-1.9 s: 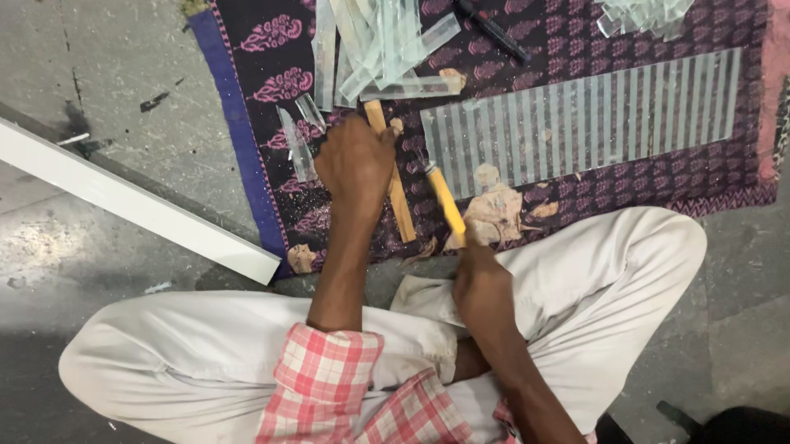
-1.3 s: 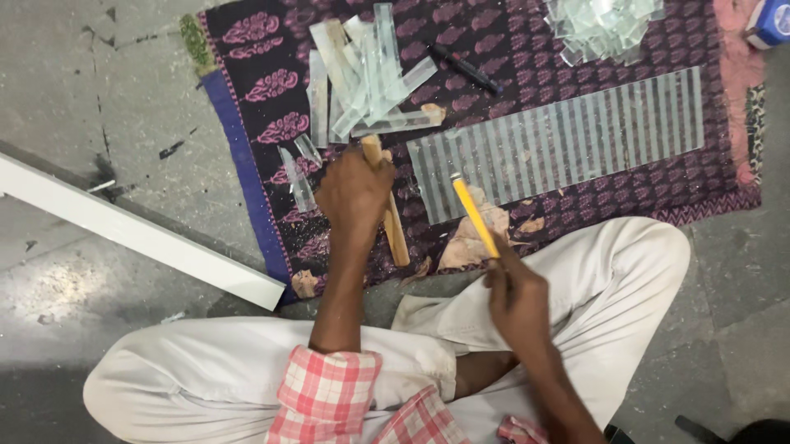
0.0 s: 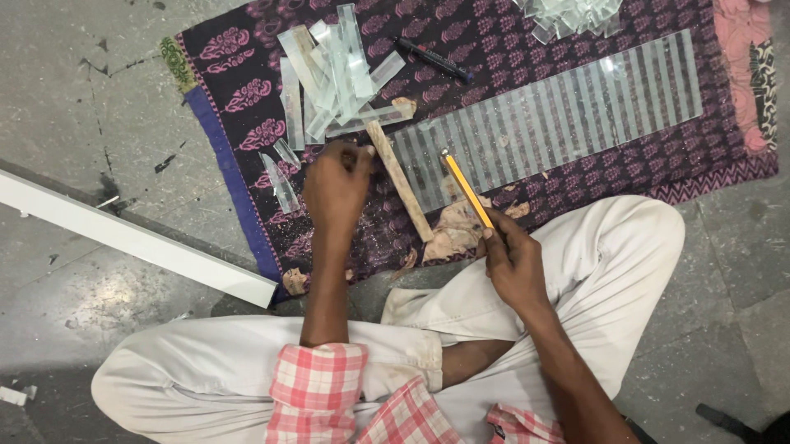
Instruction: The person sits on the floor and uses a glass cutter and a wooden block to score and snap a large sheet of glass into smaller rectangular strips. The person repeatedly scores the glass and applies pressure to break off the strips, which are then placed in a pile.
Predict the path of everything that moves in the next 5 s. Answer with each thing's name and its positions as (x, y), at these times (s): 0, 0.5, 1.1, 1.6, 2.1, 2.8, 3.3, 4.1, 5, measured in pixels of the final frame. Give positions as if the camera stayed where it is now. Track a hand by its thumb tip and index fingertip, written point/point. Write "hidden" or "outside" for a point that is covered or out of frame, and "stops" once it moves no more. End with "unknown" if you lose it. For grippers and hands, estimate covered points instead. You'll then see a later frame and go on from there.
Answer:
wooden straightedge block: (400, 181) (417, 174) (394, 177) (414, 179) (396, 192) (400, 180) (402, 179) (397, 184) (385, 175)
yellow glass cutter: (468, 191) (471, 192) (455, 173) (440, 155) stops
left hand: (375, 154)/(362, 160) (368, 165)/(364, 153) (226, 189)/(217, 186) (214, 187)/(203, 190) (214, 191)/(200, 191) (222, 184)/(206, 185) (254, 179)/(249, 172) (255, 172)/(250, 159) (388, 220)/(354, 149)
right hand: (487, 232)/(482, 210) (494, 225)/(488, 204) (377, 184)/(365, 170) (399, 187)/(390, 161) (356, 184)/(361, 170) (372, 189)/(374, 179) (380, 166)/(378, 160) (371, 195)/(376, 179) (395, 211)/(400, 181)

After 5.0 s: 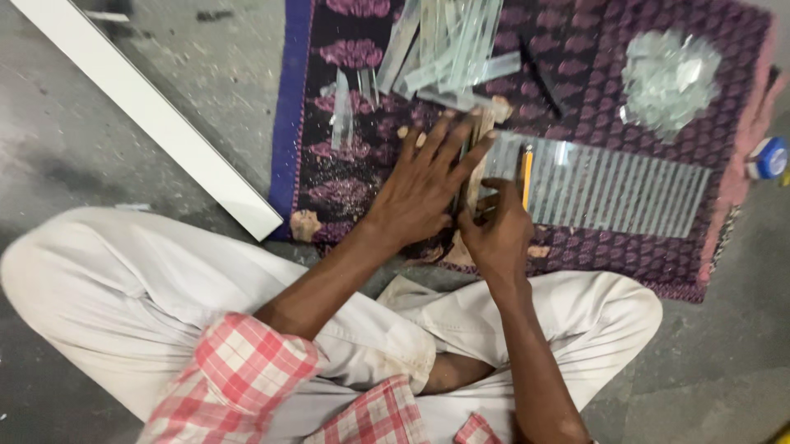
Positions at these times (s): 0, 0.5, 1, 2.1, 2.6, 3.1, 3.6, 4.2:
yellow glass cutter: (527, 179) (527, 179) (527, 179) (512, 254) (521, 206) (517, 199) stops
left hand: (451, 212)/(477, 132) (460, 230)/(474, 139) (465, 222)/(471, 136) (477, 234)/(468, 138) (477, 231)/(474, 139) (470, 236)/(472, 140) stops
right hand: (465, 207)/(487, 182) (457, 207)/(475, 184) (461, 207)/(480, 187) (488, 217)/(493, 206) (503, 173)/(507, 146) (499, 170)/(504, 142) (498, 170)/(504, 141) (492, 159)/(497, 132)

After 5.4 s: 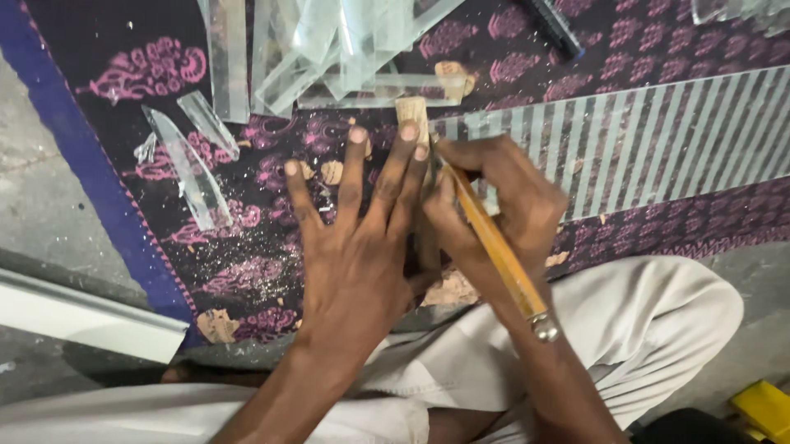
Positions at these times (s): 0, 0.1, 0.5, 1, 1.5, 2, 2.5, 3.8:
wooden straightedge block: (421, 187) (429, 181) (442, 200) (438, 192) (430, 189) (422, 187) (425, 188) (412, 219)
yellow glass cutter: (495, 243) (515, 230) (530, 257) (506, 321) (524, 252) (526, 220) (528, 209) (528, 299)
left hand: (433, 279)/(418, 151) (424, 269)/(424, 153) (434, 269)/(423, 152) (444, 281)/(427, 148) (435, 278)/(422, 151) (429, 275)/(411, 149) (434, 276)/(420, 147) (407, 284)/(385, 195)
right hand: (441, 165)/(450, 141) (450, 165)/(460, 147) (455, 207)/(477, 204) (472, 293)/(479, 276) (486, 206)/(494, 186) (487, 174)/(492, 149) (490, 165)/(493, 139) (496, 283)/(490, 284)

